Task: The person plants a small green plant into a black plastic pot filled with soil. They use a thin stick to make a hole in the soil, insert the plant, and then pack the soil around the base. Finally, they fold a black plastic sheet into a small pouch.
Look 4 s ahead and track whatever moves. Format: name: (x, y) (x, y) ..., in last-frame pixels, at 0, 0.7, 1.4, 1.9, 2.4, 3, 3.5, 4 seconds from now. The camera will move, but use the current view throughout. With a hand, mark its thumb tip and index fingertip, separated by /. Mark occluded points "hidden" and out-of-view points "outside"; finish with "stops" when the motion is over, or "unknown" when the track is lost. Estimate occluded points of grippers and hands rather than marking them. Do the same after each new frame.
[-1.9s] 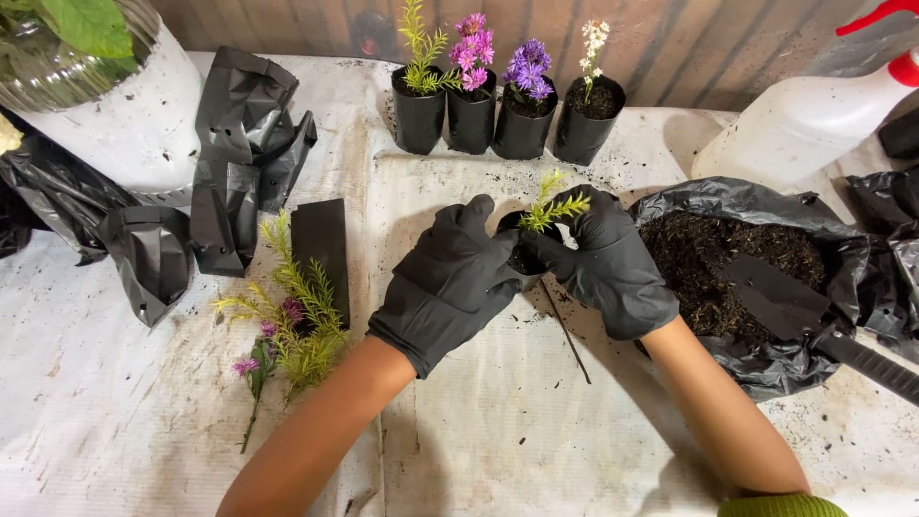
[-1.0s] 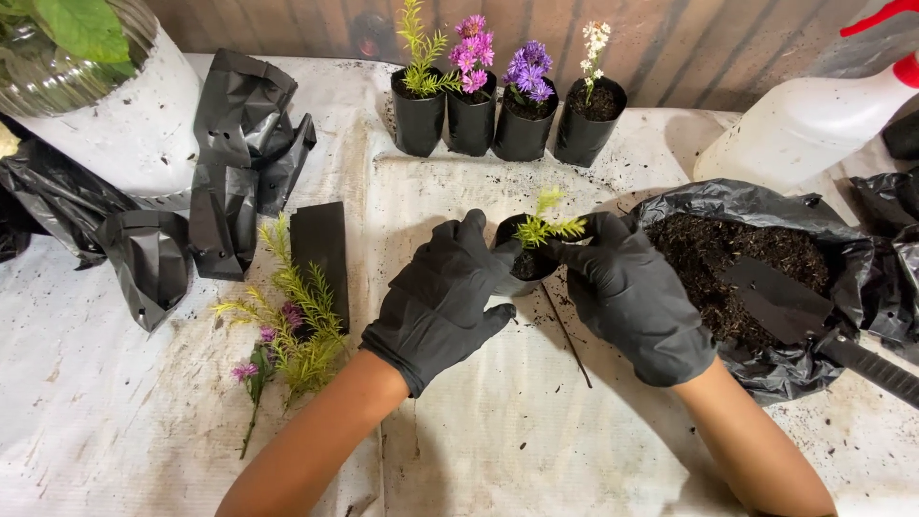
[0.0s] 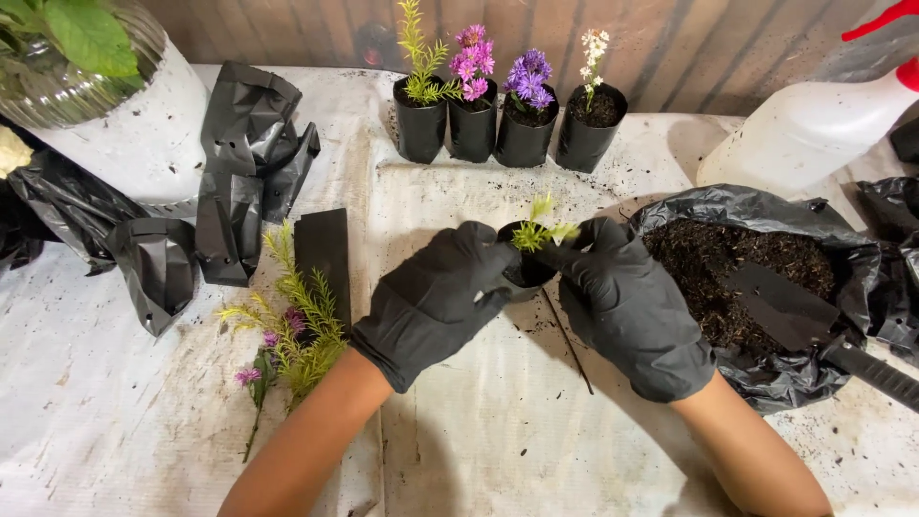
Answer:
black plastic pot with green seedling: (526, 263) (526, 260) (528, 260) (524, 258) (519, 256) (561, 169) (559, 161) (560, 160)
left hand: (513, 299)/(516, 260) (512, 300)/(493, 228) (498, 297)/(497, 244) (501, 292)/(475, 207) (512, 323)/(485, 222) (507, 321)/(484, 225) stops
right hand: (565, 284)/(539, 258) (544, 269)/(547, 235) (575, 272)/(567, 228) (543, 250)/(538, 224) (548, 250)/(532, 233) (581, 162)/(592, 167) (592, 131)/(598, 138) (580, 134)/(590, 123)

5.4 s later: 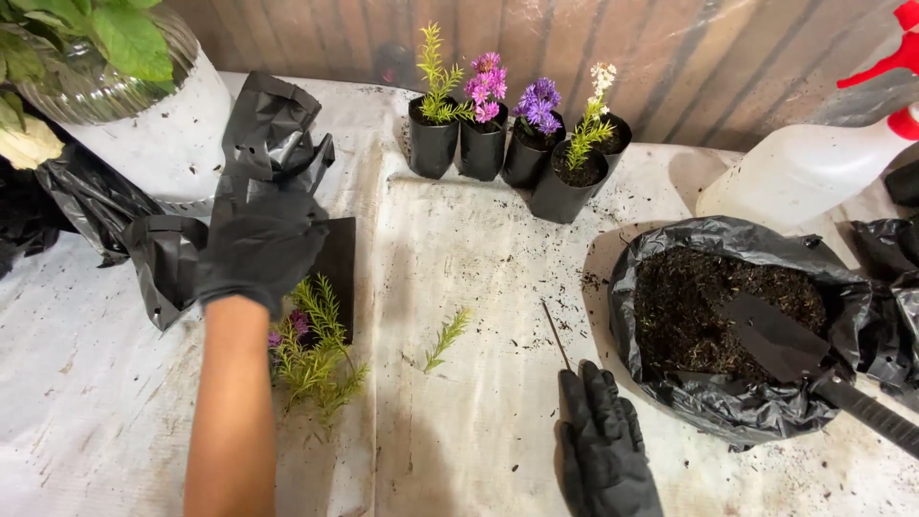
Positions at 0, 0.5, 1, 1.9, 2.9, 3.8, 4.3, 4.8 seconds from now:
small black plastic nursery bag: (335, 273) (339, 281) (348, 273) (421, 227) (498, 232) (508, 220) (507, 224) (500, 223)
left hand: (326, 221)/(320, 216) (344, 240)/(335, 216) (337, 209)/(330, 184) (408, 214)/(408, 202) (482, 272)/(488, 259) (491, 274)/(485, 260) (465, 269)/(472, 260) (506, 291)/(487, 257)

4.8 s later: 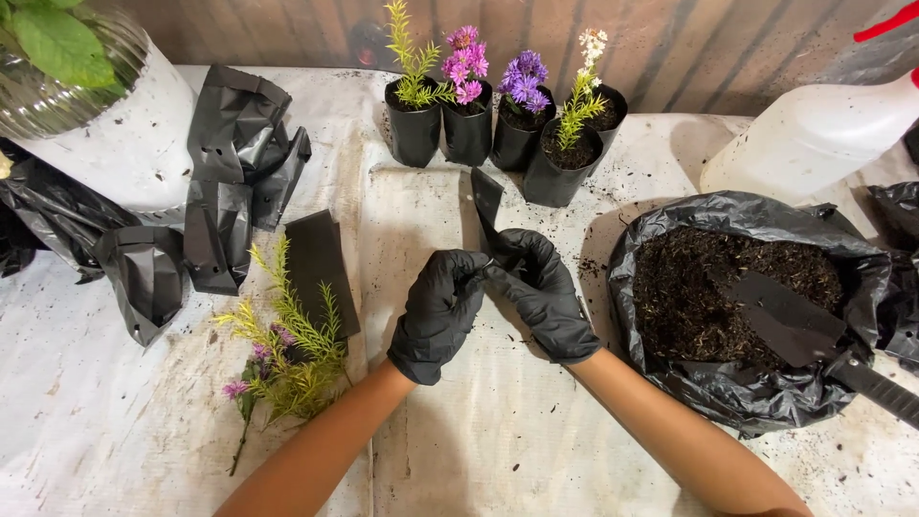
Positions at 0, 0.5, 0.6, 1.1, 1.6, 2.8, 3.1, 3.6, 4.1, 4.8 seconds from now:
small black plastic nursery bag: (488, 213) (473, 222) (479, 221) (476, 230) (496, 231) (485, 251) (490, 241) (488, 252) (490, 251) (481, 257)
left hand: (499, 284)/(477, 248) (491, 285)/(471, 250) (493, 288)/(472, 250) (472, 270)/(452, 246) (493, 297)/(470, 260) (482, 282)/(458, 255) (475, 271)/(456, 261) (492, 279)/(474, 255) (464, 277)/(454, 248) (466, 271)/(453, 258)
right hand: (488, 287)/(503, 239) (505, 277)/(512, 240) (502, 277)/(505, 246) (517, 261)/(517, 243) (498, 268)/(515, 253) (508, 260)/(520, 250) (530, 255)/(522, 238) (487, 268)/(509, 240) (524, 283)/(531, 242) (499, 275)/(527, 231)

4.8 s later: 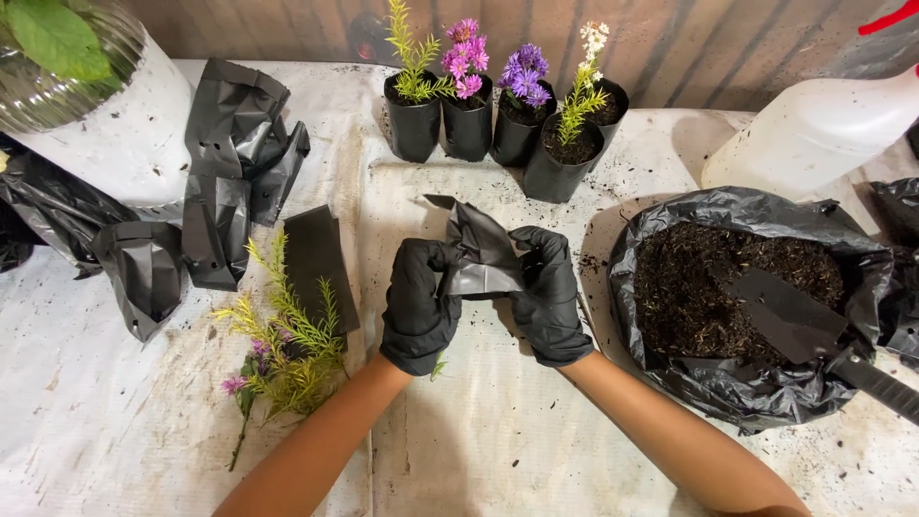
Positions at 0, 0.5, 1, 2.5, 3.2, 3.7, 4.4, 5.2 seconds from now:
small black plastic nursery bag: (480, 253) (481, 247) (487, 251) (493, 246) (478, 229) (457, 235) (481, 245) (477, 260)
left hand: (464, 267)/(452, 254) (478, 283)/(468, 261) (486, 268)/(461, 237) (481, 267)/(453, 239) (442, 253)/(435, 233) (440, 252)/(426, 220) (446, 267)/(435, 233) (437, 253)/(437, 233)
right hand: (498, 271)/(527, 227) (496, 260)/(517, 234) (502, 254)/(513, 242) (497, 272)/(513, 240) (501, 274)/(506, 269) (493, 270)/(494, 261) (524, 253)/(519, 251) (495, 280)/(494, 266)

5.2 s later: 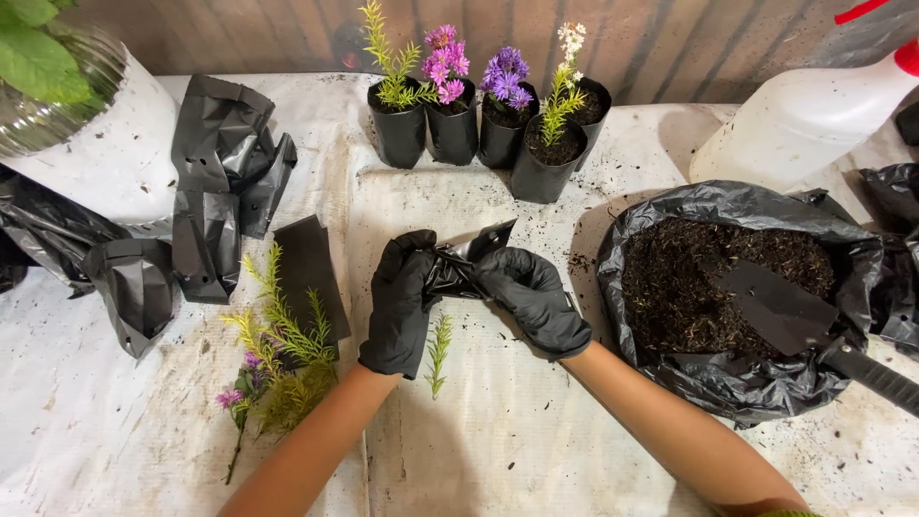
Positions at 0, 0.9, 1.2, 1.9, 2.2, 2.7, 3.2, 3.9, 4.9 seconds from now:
left hand: (425, 258)/(424, 239) (464, 266)/(468, 255) (449, 265)/(472, 233) (442, 261)/(446, 228) (440, 258)/(446, 239) (449, 268)/(447, 243) (444, 263)/(444, 235) (443, 262)/(452, 238) (444, 260)/(435, 224)
right hand: (482, 283)/(481, 269) (507, 251)/(496, 264) (503, 251)/(491, 272) (495, 264)/(483, 265) (491, 268)/(480, 265) (487, 273)/(482, 287) (502, 254)/(479, 234) (508, 254)/(484, 238) (512, 255)/(478, 247)

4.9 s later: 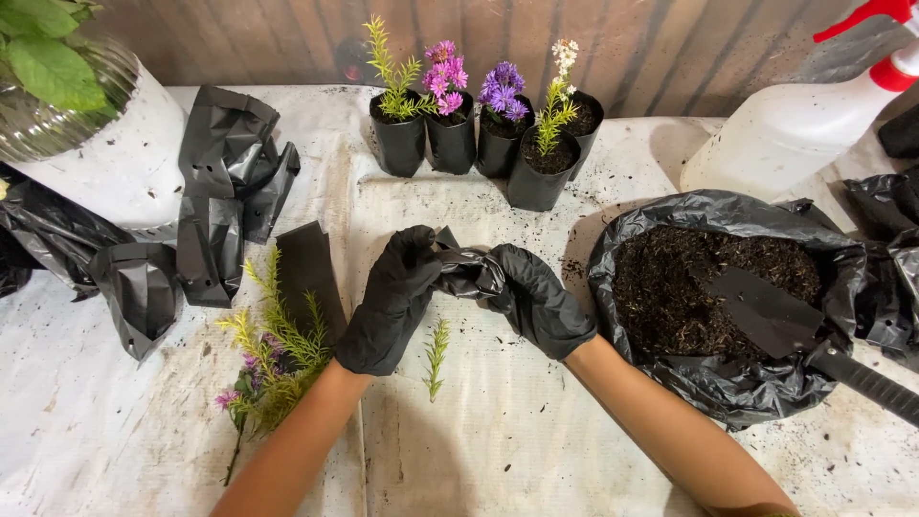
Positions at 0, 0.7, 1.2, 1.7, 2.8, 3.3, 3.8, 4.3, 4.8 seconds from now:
small black plastic nursery bag: (467, 267) (460, 252) (460, 245) (453, 239) (455, 265) (460, 252) (468, 252) stops
left hand: (442, 265)/(433, 230) (429, 243)/(461, 254) (469, 300)/(458, 258) (482, 303)/(486, 278) (447, 276)/(428, 241) (414, 249)/(412, 239) (484, 313)/(462, 264) (468, 287)/(469, 263) (470, 311)/(467, 267)
right hand: (508, 258)/(475, 252) (483, 279)/(491, 265) (471, 277)/(492, 291) (485, 297)/(505, 273) (489, 277)/(489, 269) (506, 258)/(498, 263) (500, 269)/(491, 259) (497, 280)/(488, 262) (505, 274)/(490, 254)

